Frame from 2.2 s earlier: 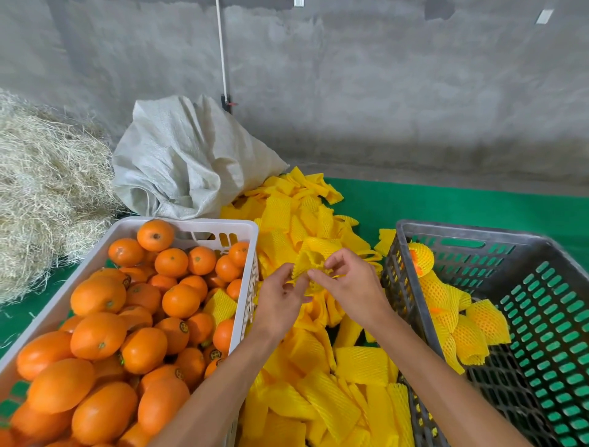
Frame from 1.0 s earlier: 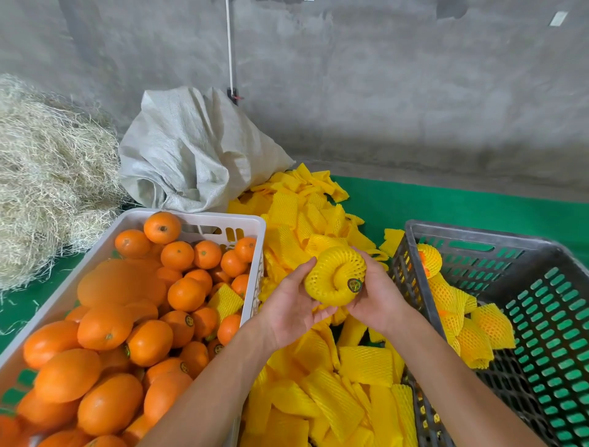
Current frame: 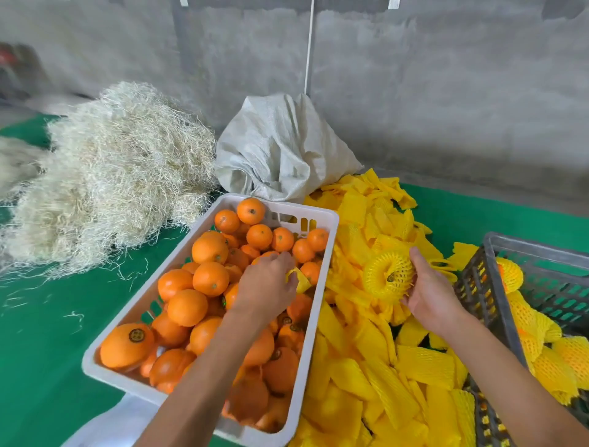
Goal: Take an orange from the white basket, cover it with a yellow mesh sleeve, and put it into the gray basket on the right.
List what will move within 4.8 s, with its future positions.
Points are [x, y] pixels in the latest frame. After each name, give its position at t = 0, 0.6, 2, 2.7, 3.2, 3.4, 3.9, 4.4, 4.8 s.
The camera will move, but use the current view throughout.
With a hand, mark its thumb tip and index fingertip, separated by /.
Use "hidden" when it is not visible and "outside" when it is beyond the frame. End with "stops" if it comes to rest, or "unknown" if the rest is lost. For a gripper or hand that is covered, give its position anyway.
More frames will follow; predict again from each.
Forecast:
orange with sticker: [233, 296] hidden [397, 266] [395, 276] [392, 268] [395, 274] [377, 260] [375, 247] [471, 228]
yellow mesh sleeve: [388, 276] [393, 276] [417, 276] [402, 288] [410, 263] [405, 265] [382, 251] [376, 244] [468, 223]
left hand: [295, 270]/[292, 267] [245, 293]/[258, 283] [391, 243]/[397, 272] [396, 251]/[370, 258] [404, 263]/[383, 258] [411, 272]/[386, 265] [386, 256]/[371, 255] [379, 259]/[353, 242] [419, 286]/[399, 237]
right hand: [408, 249]/[397, 254] [412, 250]/[400, 254] [428, 246]/[426, 273] [405, 252]/[402, 262] [416, 249]/[416, 251] [405, 256]/[408, 253] [392, 262]/[396, 242] [395, 252]/[397, 243] [439, 237]/[486, 208]

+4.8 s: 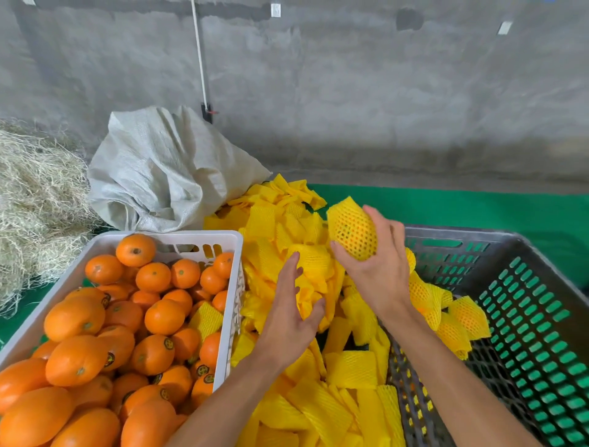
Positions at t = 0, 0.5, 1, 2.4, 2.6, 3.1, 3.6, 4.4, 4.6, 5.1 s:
orange with sticker: [354, 235] [430, 273] [459, 287] stops
yellow mesh sleeve: [352, 229] [428, 269] [459, 285] stops
yellow mesh sleeve: hidden hidden hidden [295, 285] [304, 270] [311, 277] [309, 282] [310, 290] [314, 285] [319, 280]
left hand: [325, 298]/[298, 251] [317, 303]/[300, 270] [289, 358]/[289, 321] [286, 285]/[282, 269] [301, 281]/[297, 270] [300, 289]/[307, 286] [295, 267]/[313, 270] [293, 270]/[312, 274] [292, 268]/[308, 271] [232, 267]/[235, 269]
right hand: [334, 244]/[368, 208] [428, 287]/[448, 262] [317, 285]/[313, 271] [306, 281]/[302, 284] [310, 275]/[309, 271] [324, 271]/[316, 267] [316, 257]/[309, 265] [316, 259]/[304, 267] [324, 256]/[313, 265] [331, 254]/[327, 260]

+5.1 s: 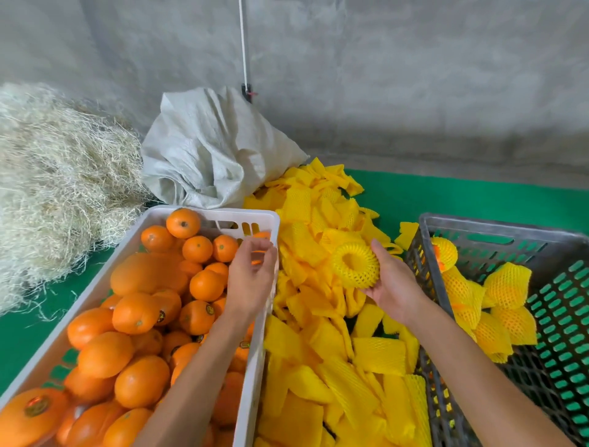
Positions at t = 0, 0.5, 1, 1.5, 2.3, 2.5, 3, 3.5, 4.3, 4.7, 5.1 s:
orange: [206, 285] [242, 259] [290, 226] [343, 257] [343, 278] [350, 272] [349, 274] [336, 272] [328, 263] [323, 260] [329, 261]
yellow mesh sleeve: [355, 265] [357, 266] [350, 268] [353, 280] [348, 287] [350, 287] [350, 287] [343, 278] [329, 251] [325, 249] [328, 258]
left hand: [272, 246]/[275, 247] [224, 289]/[225, 275] [311, 242]/[274, 205] [347, 261]/[348, 256] [360, 281]/[352, 279] [353, 270]/[352, 268] [361, 281]/[340, 255] [352, 270]/[326, 249] [348, 261]/[320, 247] [336, 257]/[311, 241] [349, 266]/[312, 237]
right hand: [369, 241]/[364, 247] [368, 243]/[363, 249] [364, 239]/[350, 257] [364, 238]/[354, 263] [348, 253]/[363, 262] [361, 242]/[373, 256] [362, 242]/[369, 257] [350, 248]/[366, 259] [349, 258]/[346, 239] [342, 265]/[344, 247] [353, 259]/[348, 238]

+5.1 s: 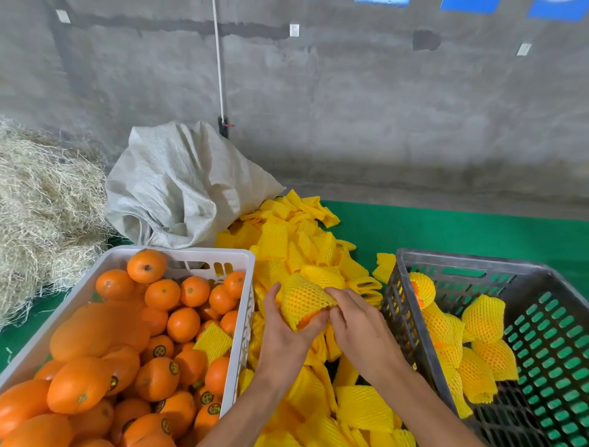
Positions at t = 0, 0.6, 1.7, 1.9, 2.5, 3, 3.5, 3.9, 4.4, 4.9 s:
orange: [306, 306] [313, 304] [468, 313] stops
yellow mesh sleeve: [306, 301] [314, 301] [469, 313] stops
orange with sticker: [157, 379] [157, 379] [157, 379] [157, 379] hidden hidden [270, 301] [299, 323] [303, 314] [299, 308]
yellow mesh sleeve: hidden hidden hidden hidden hidden hidden [309, 310] [318, 307] [325, 306] [328, 311]
left hand: [327, 312]/[288, 279] [325, 330]/[299, 269] [294, 301]/[293, 284] [240, 290]/[234, 277] [176, 368]/[177, 342] [214, 307]/[189, 288] [294, 302]/[269, 278] [285, 301]/[300, 293] [301, 302]/[309, 295] [314, 310]/[317, 306]
right hand: [332, 303]/[326, 280] [316, 306]/[325, 278] [340, 304]/[344, 310] [303, 353]/[298, 334] [308, 381]/[293, 348] [300, 386]/[279, 360] [317, 300]/[320, 283] [327, 299]/[318, 283] [328, 292]/[313, 287] [328, 308]/[337, 324]

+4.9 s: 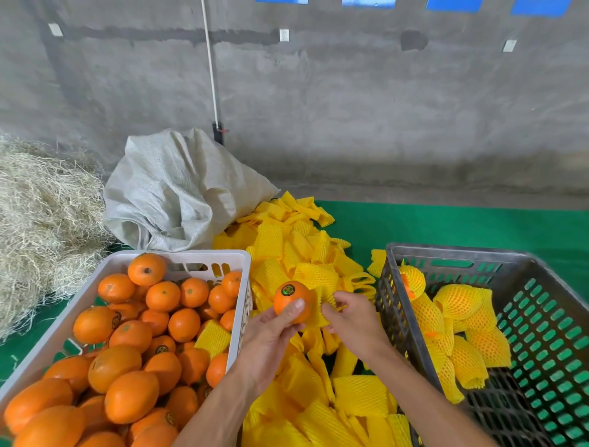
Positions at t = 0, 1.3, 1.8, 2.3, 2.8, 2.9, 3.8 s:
orange with sticker: [293, 301] [273, 291] [307, 305] outside stops
yellow mesh sleeve: [321, 304] [320, 307] [325, 318] [300, 306] [299, 331] [301, 328] [323, 325]
left hand: [306, 302]/[310, 299] [266, 278]/[306, 287] [317, 307]/[316, 295] [293, 313]/[299, 307] [293, 335]/[294, 319] [295, 335]/[298, 320] outside
right hand: [321, 302]/[330, 316] [322, 285]/[315, 291] [326, 282]/[318, 286] [305, 307]/[305, 305] [301, 341]/[308, 340] [301, 331]/[307, 324] [322, 326]/[331, 333]

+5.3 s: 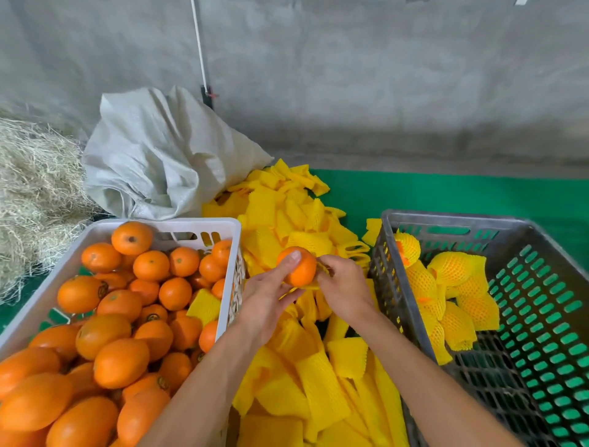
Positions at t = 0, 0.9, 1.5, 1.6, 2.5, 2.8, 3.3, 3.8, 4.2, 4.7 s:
orange with sticker: [297, 266] [314, 272] [308, 282] [310, 285] [298, 264] [315, 254] [286, 260] [288, 266] [279, 265] [333, 234]
yellow mesh sleeve: [315, 277] [320, 295] [311, 293] [311, 275] [296, 253] [310, 245] [287, 251] [289, 260] [279, 258] [333, 231]
left hand: [302, 256]/[299, 262] [311, 263]/[315, 258] [324, 279]/[300, 258] [327, 281]/[299, 262] [274, 261]/[291, 269] [296, 268]/[289, 248] [291, 256]/[274, 240] [288, 259]/[277, 247] [278, 257]/[264, 248] [313, 286]/[310, 236]
right hand: [312, 269]/[306, 270] [319, 248]/[311, 262] [326, 244]/[326, 253] [325, 244]/[325, 251] [292, 269]/[309, 238] [301, 257]/[325, 227] [295, 265]/[299, 238] [307, 255]/[307, 252] [293, 262]/[293, 258] [319, 241]/[354, 212]

